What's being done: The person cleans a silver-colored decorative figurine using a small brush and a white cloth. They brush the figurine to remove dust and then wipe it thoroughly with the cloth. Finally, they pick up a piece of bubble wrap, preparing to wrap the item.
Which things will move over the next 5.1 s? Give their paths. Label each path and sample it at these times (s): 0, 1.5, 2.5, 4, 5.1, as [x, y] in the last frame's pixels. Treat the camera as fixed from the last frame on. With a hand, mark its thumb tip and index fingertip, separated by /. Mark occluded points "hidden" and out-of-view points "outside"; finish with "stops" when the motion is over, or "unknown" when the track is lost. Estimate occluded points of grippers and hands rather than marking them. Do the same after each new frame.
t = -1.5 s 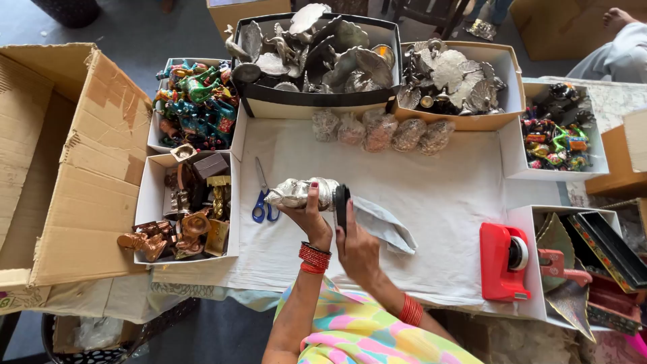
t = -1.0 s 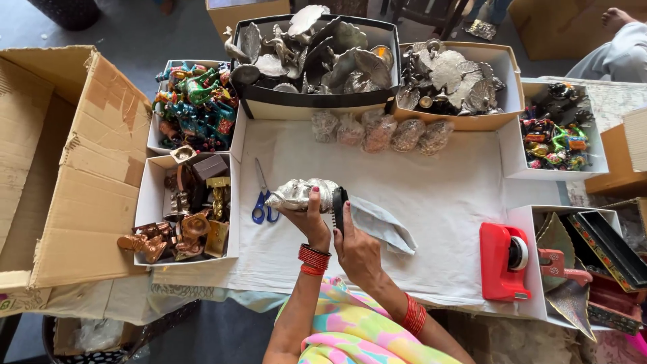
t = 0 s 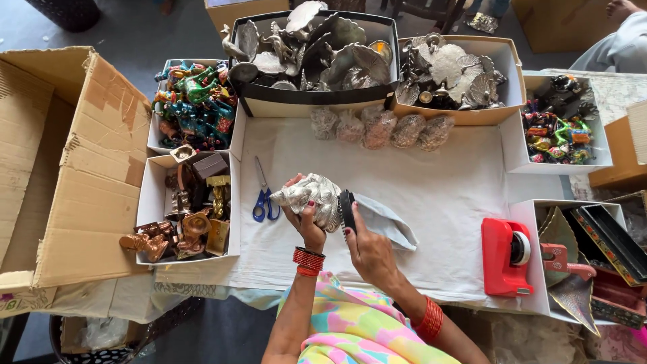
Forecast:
silver Ganesha figurine: [310, 198] [314, 204] [320, 201] stops
small black brush: [347, 210] [343, 207] [353, 219] [368, 208] [357, 226]
left hand: [311, 205]/[292, 181] [306, 211]/[298, 183] [306, 200]/[308, 179] stops
right hand: [347, 231]/[357, 202] [343, 230]/[354, 201] [359, 242]/[356, 208] [378, 231]/[375, 197] [371, 248]/[364, 215]

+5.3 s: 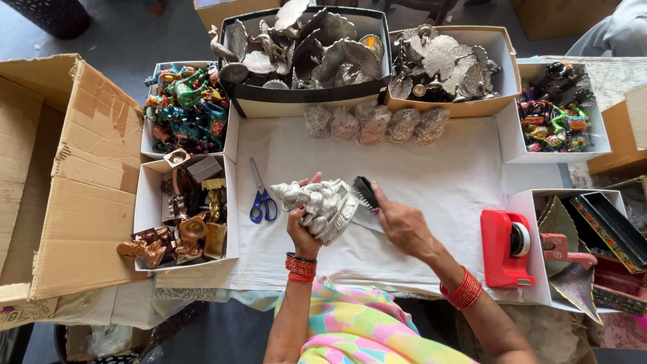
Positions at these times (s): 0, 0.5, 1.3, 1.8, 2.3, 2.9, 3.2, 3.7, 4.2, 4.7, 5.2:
silver Ganesha figurine: [320, 204] [321, 204] [315, 202] [317, 200] [310, 199] [315, 199] [313, 192] [316, 188] [333, 199] [332, 202] [330, 196]
small black brush: [367, 194] [376, 199] [411, 202] [454, 217] stops
white wiping cloth: [368, 217] [368, 217] [368, 217] [368, 217] [365, 190] [337, 143] [328, 171] [328, 174] [361, 173] [350, 140] [347, 132]
left hand: [302, 209]/[307, 179] [297, 209]/[307, 175] [298, 201]/[300, 178] [300, 198]/[298, 179] [297, 198]/[292, 180] [306, 196]/[300, 182] [301, 191]/[300, 185] [303, 193]/[307, 188] [321, 200]/[316, 179] [321, 200]/[316, 182] [324, 203]/[321, 177]
right hand: [380, 213]/[377, 182] [387, 215]/[389, 182] [413, 217]/[428, 194] [422, 218]/[439, 200] [388, 206]/[383, 199] [351, 211]/[354, 196] [329, 237]/[329, 231] [327, 233]/[334, 230] [363, 177]/[366, 179] [361, 190]/[362, 181] [357, 210]/[352, 201]

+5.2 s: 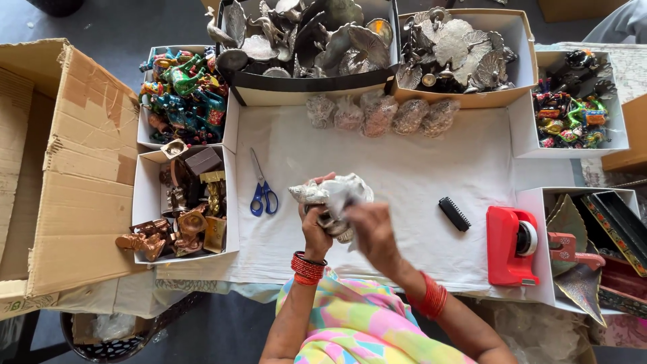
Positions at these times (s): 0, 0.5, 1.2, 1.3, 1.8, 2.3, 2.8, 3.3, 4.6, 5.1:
silver Ganesha figurine: [330, 200] [327, 199] [345, 212] [344, 212] [349, 214] [350, 197] [350, 179] [341, 170] [336, 158] [333, 168]
white wiping cloth: [346, 197] [341, 224] [398, 207] [390, 211] [369, 214] [390, 216] [390, 197] [379, 185] [358, 187] [355, 205]
left hand: [324, 206]/[321, 178] [314, 209]/[312, 180] [327, 216]/[331, 186] [328, 214]/[331, 186] [338, 207]/[347, 188] [342, 190]/[343, 181] [345, 167]/[343, 156] [362, 175]/[363, 152] [341, 173]/[345, 172] [340, 181]/[340, 185]
right hand: [358, 214]/[353, 206] [358, 238]/[355, 228] [400, 208]/[417, 184] [395, 216]/[417, 191] [376, 224]/[366, 206] [403, 194]/[398, 197] [395, 179]/[407, 170] [377, 177]/[374, 172] [371, 170]/[358, 171] [362, 191]/[351, 190]

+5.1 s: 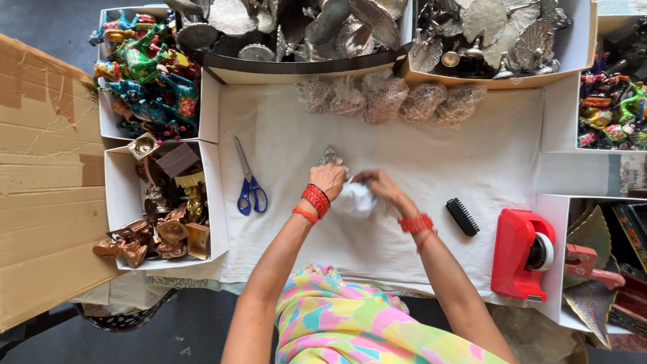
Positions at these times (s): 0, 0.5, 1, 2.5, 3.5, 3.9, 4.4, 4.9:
silver Ganesha figurine: [333, 162] [349, 197] [349, 199] [327, 190] [351, 248] [356, 258] [332, 266] [329, 258]
white wiping cloth: [357, 199] [336, 238] [337, 238] [317, 231] [337, 299] [341, 310] [396, 249] [398, 231]
left hand: [341, 175]/[341, 179] [335, 200]/[335, 203] [333, 200]/[334, 198] [327, 198]/[310, 190] [336, 253]/[350, 234] [341, 262]/[357, 243] [320, 260]/[330, 230] [322, 254]/[325, 229]
right hand: [366, 184]/[354, 182] [351, 241]/[342, 222] [352, 237]/[344, 215] [344, 232]/[330, 213] [372, 293]/[353, 281] [376, 296]/[355, 286] [412, 261]/[399, 254] [416, 245]/[425, 216]

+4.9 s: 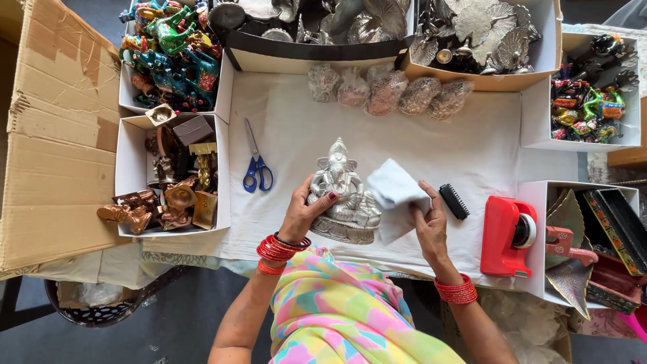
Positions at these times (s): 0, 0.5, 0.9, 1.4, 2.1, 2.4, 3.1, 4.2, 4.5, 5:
silver Ganesha figurine: [342, 195] [338, 191] [328, 191] [326, 183] [331, 151] [343, 140] [352, 145] [350, 134] [349, 151] [358, 158]
white wiping cloth: [396, 197] [394, 210] [342, 164] [340, 168] [336, 151] [335, 158] [345, 162] [326, 194] [390, 218] [420, 204]
left hand: [334, 195]/[335, 178] [338, 196]/[328, 186] [349, 192]/[329, 172] [348, 190]/[321, 168] [339, 158]/[316, 140] [345, 163]/[316, 138] [352, 172]/[330, 149] [349, 156]/[325, 137] [338, 162]/[325, 148] [350, 169]/[338, 156]
right hand: [414, 209]/[421, 181] [401, 216]/[418, 183] [360, 219]/[379, 188] [355, 213]/[372, 171] [357, 193]/[377, 144] [360, 188]/[374, 134] [368, 195]/[390, 144] [363, 219]/[369, 174] [409, 215]/[407, 189] [447, 210]/[445, 201]

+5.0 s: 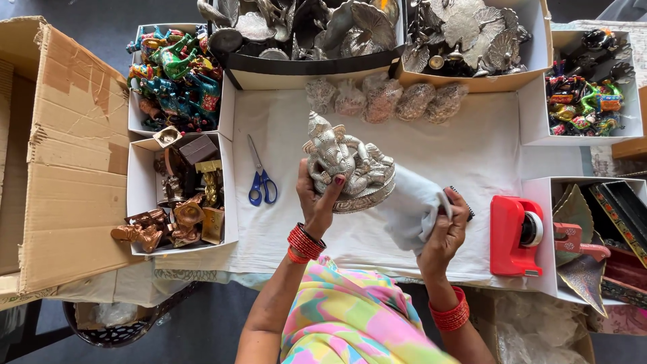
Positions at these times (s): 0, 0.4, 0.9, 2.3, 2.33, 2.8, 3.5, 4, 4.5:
silver Ganesha figurine: [348, 166] [349, 168] [350, 167] [329, 150] [330, 151] [340, 164] [355, 164] [339, 157] [345, 160]
white wiping cloth: [413, 208] [411, 188] [377, 195] [368, 218] [377, 220] [406, 199] [388, 172] [372, 205] [392, 194]
left hand: [340, 177]/[328, 166] [351, 180]/[333, 167] [363, 188]/[337, 169] [327, 160]/[311, 154] [327, 162]/[311, 155] [333, 176]/[320, 166] [370, 187]/[338, 161] [352, 177]/[325, 162] [351, 178]/[325, 160]
right hand: [439, 212]/[438, 204] [436, 209]/[437, 205] [374, 200]/[405, 163] [391, 214]/[402, 174] [398, 211]/[407, 174] [436, 198]/[433, 185] [376, 194]/[383, 186] [392, 192]/[397, 185] [422, 190]/[422, 186]

